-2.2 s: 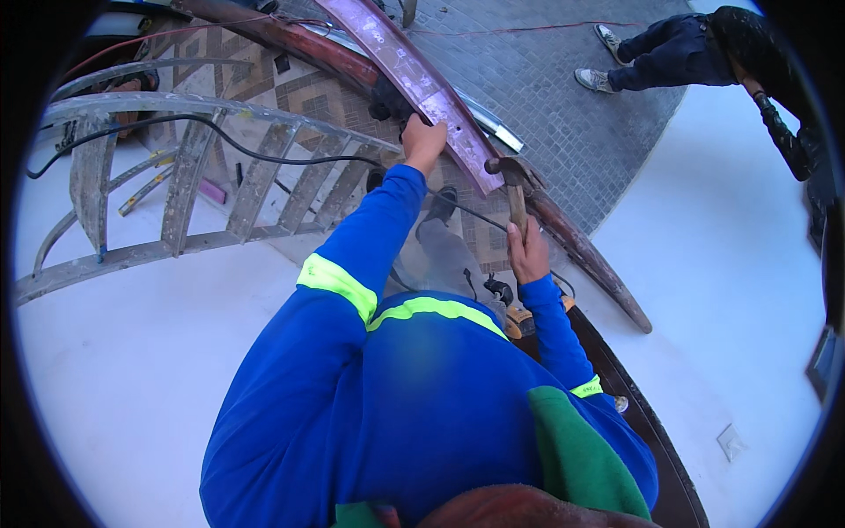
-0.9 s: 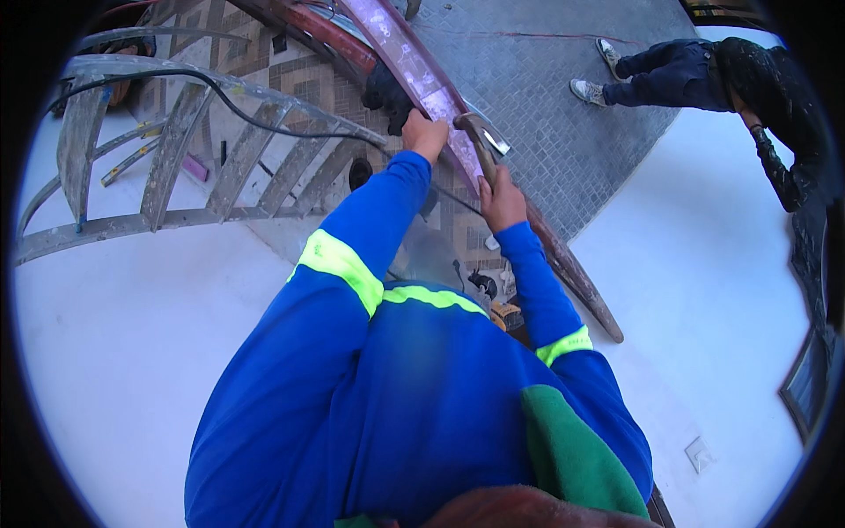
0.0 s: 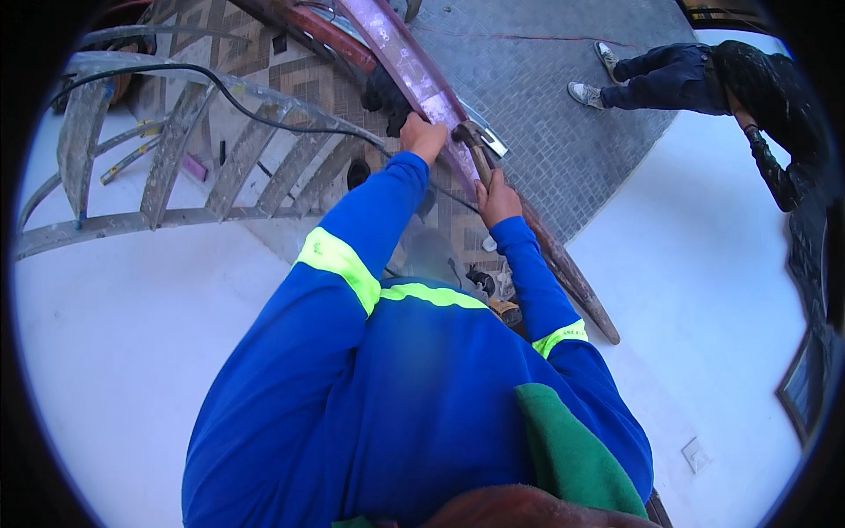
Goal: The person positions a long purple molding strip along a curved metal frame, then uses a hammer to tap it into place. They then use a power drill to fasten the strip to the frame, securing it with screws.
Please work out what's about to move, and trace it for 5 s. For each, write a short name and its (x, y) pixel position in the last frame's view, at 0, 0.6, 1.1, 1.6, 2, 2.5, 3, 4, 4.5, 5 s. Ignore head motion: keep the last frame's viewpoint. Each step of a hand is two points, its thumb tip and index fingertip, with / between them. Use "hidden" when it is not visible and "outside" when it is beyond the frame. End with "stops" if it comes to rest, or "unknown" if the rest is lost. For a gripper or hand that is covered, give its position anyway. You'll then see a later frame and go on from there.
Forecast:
wooden-handled claw hammer: (478, 156) (479, 152) (482, 135) (57, 176) (73, 135) stops
long purple molding strip: (399, 55) (397, 53) (373, 19) outside (395, 56) (395, 56) (395, 56) (395, 56) (357, 20) (345, 6)
yellow corded power drill: (504, 312) (504, 312) (504, 312) (504, 312) (504, 312) (504, 312) (509, 359) (654, 339) (627, 345) (612, 328)
left hand: (438, 125)/(422, 121) (440, 126)/(422, 120) (448, 123)/(428, 121) (415, 136)/(412, 125) (261, 196)/(267, 183) (270, 162)/(282, 152) (359, 191)/(366, 179) (375, 168)/(381, 149) (400, 55)/(423, 29) (372, 24)/(389, 13)
right hand: (478, 181)/(492, 175) (478, 178)/(494, 170) (492, 185)/(496, 158) (88, 145)/(85, 132) (76, 177)/(62, 169) (452, 325)/(471, 295) (498, 346)/(496, 314) (610, 333)/(605, 282) (541, 331)/(538, 295) (509, 331)/(509, 300)

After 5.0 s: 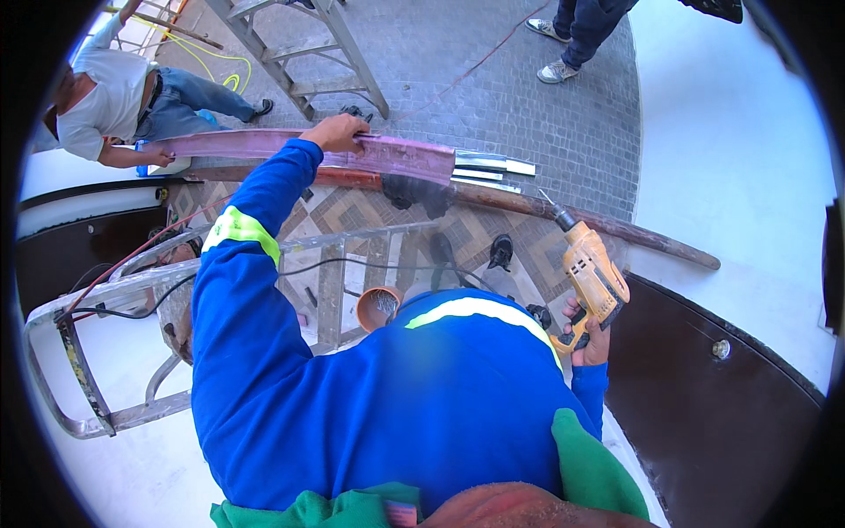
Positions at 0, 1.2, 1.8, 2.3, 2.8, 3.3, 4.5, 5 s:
long purple molding strip: (330, 150) (282, 160) (298, 164) (306, 162) (303, 161) (305, 159) (335, 158) (331, 153)
yellow corded power drill: (593, 275) (575, 250) (571, 260) (573, 264) (570, 267) (565, 269) (557, 266) (557, 269)
left hand: (358, 153)/(363, 136) (368, 171)/(373, 154) (363, 174)/(368, 160) (365, 168)/(370, 157) (368, 166)/(374, 155) (366, 163)/(370, 153) (408, 196)/(409, 166) (408, 193)/(424, 155)
right hand: (594, 318)/(587, 293) (583, 285)/(574, 268) (578, 294)/(567, 277) (579, 297)/(567, 283) (576, 300)/(566, 286) (571, 303)/(563, 287) stops

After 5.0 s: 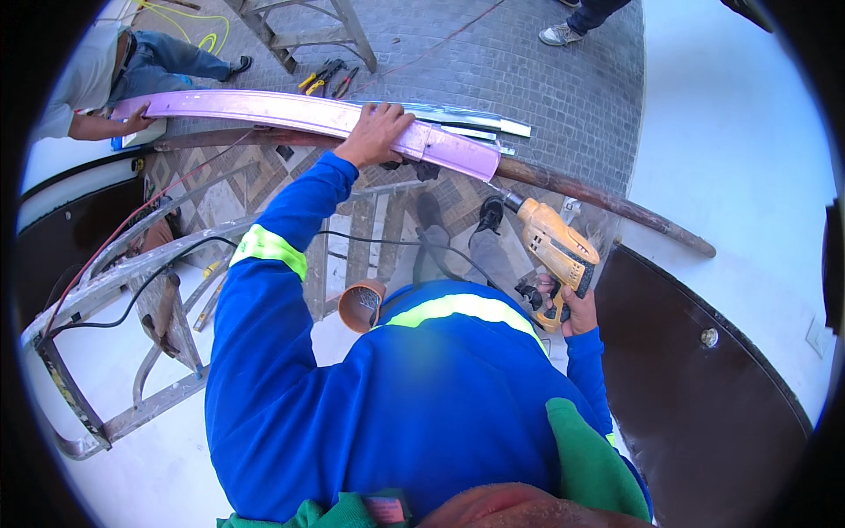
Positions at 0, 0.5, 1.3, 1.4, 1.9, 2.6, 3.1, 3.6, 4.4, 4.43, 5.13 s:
long purple molding strip: (310, 114) (306, 123) (303, 133) (300, 135) (310, 139) (315, 137) (315, 139) (310, 137) (309, 138) (310, 138) (304, 122)
yellow corded power drill: (557, 248) (521, 204) (474, 155) (471, 152) (464, 154) (446, 162) (457, 157) (450, 181) (457, 184) (457, 184) (492, 205)
left hand: (396, 156)/(414, 114) (404, 159)/(409, 119) (421, 165)/(413, 117) (422, 165)/(414, 118) (427, 168)/(418, 120) (424, 164)/(417, 122) (421, 163)/(417, 123) (414, 144)/(417, 126) (414, 144)/(419, 131) (414, 146)/(419, 130) (425, 143)/(412, 95)
right hand: (565, 288)/(556, 267) (531, 247)/(533, 226) (490, 192)/(503, 170) (486, 187)/(500, 166) (479, 186)/(495, 150) (462, 203)/(462, 141) (475, 193)/(473, 136) (474, 216)/(463, 157) (481, 221)/(469, 163) (480, 220)/(469, 163) (514, 246)/(511, 180)

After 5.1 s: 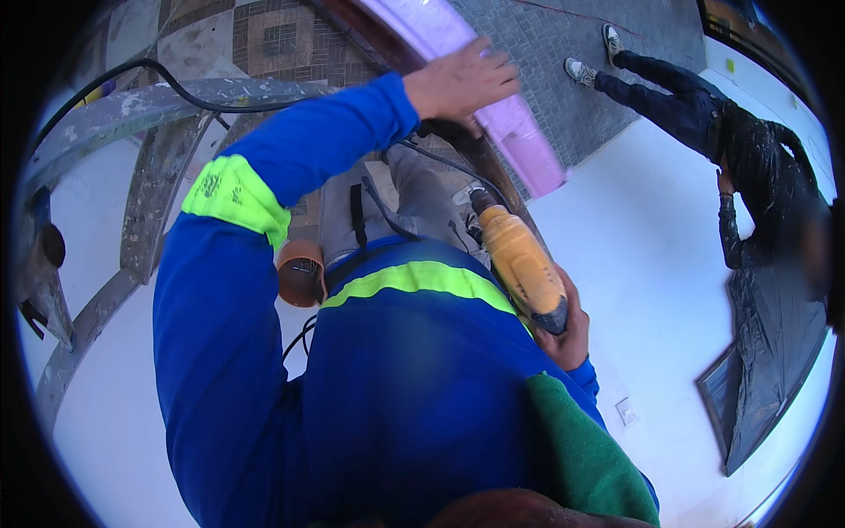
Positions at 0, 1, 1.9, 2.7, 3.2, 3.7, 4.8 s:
long purple molding strip: (429, 24) (580, 54) outside outside stops
yellow corded power drill: (523, 264) (498, 193) (531, 295) (506, 313) (474, 270) (477, 261) (512, 264)
black work gloves: (442, 129) (453, 100) (531, 243) (457, 261) (373, 204) (375, 214) (360, 217)
left hand: (475, 129)/(515, 85) (574, 110)/(632, 58) (496, 89)/(543, 45) (467, 126)/(477, 81) (352, 199)/(337, 181) (352, 211)/(346, 199) (330, 176)/(325, 172)
right hand: (524, 309)/(555, 262) (487, 235)/(524, 203) (543, 332)/(562, 300) (532, 351)/(546, 308) (490, 320)/(511, 263) (500, 299)/(511, 247) (547, 313)/(559, 248)

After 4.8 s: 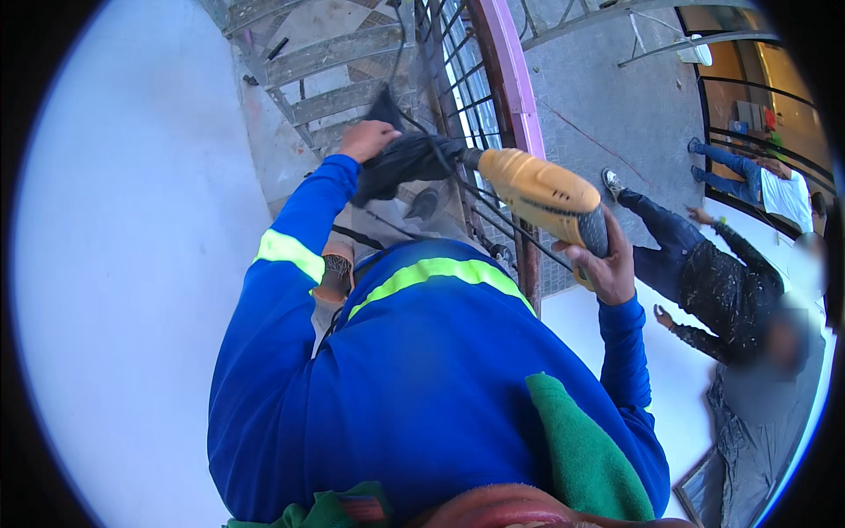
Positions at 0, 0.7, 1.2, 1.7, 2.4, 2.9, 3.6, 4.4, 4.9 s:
yellow corded power drill: (544, 195) (552, 190) (579, 226) (593, 213) (562, 166) (571, 130) (583, 131) (628, 139) (634, 157)
black work gloves: (400, 158) (418, 132) (431, 171) (451, 173) (369, 106) (457, 109) (441, 92) (489, 85) (477, 105)
left hand: (393, 123)/(386, 125) (386, 122)/(387, 111) (400, 132)/(393, 125) (409, 147)/(406, 135) (325, 105)/(329, 92) (429, 118)/(425, 101) (426, 89)/(426, 81) (492, 75)/(510, 69) (505, 80)/(504, 76)
right hand: (569, 251)/(582, 199) (577, 248)/(590, 178) (612, 265)/(604, 231) (622, 259)/(620, 220) (599, 198)/(584, 184) (616, 170)/(592, 156) (621, 177)/(609, 150) (668, 197)/(659, 149) (668, 219)/(664, 171)

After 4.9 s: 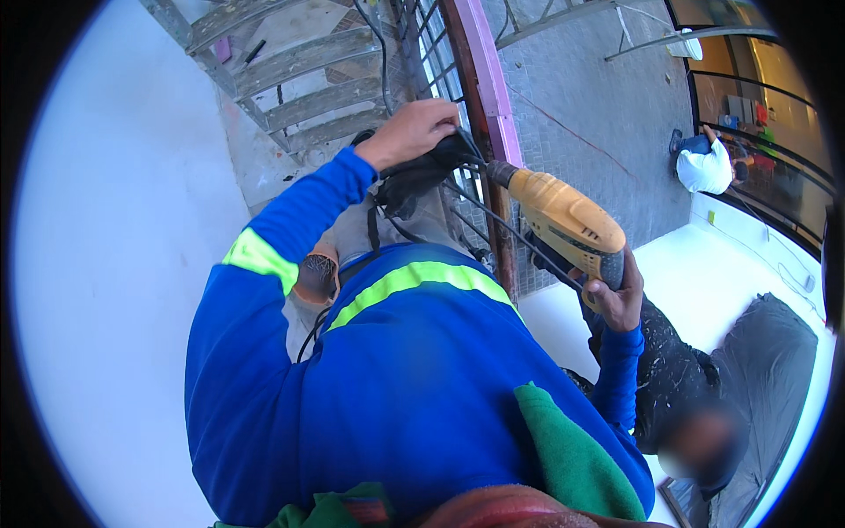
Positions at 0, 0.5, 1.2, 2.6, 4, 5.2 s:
long purple molding strip: (485, 55) (485, 55) (485, 55) (485, 55) (470, 19) (455, 24)
yellow corded power drill: (568, 222) (581, 217) (569, 227) (576, 205) (537, 291) (500, 169)
black work gloves: (420, 172) (459, 133) (452, 146) (134, 240) hidden hidden
left hand: (453, 133)/(453, 127) (471, 165)/(454, 138) (446, 113)/(443, 111) unknown
right hand: (586, 288)/(601, 230) (604, 276)/(601, 238) (594, 279)/(595, 238) (592, 244)/(589, 227) (526, 338)/(518, 313) (487, 202)/(526, 178)

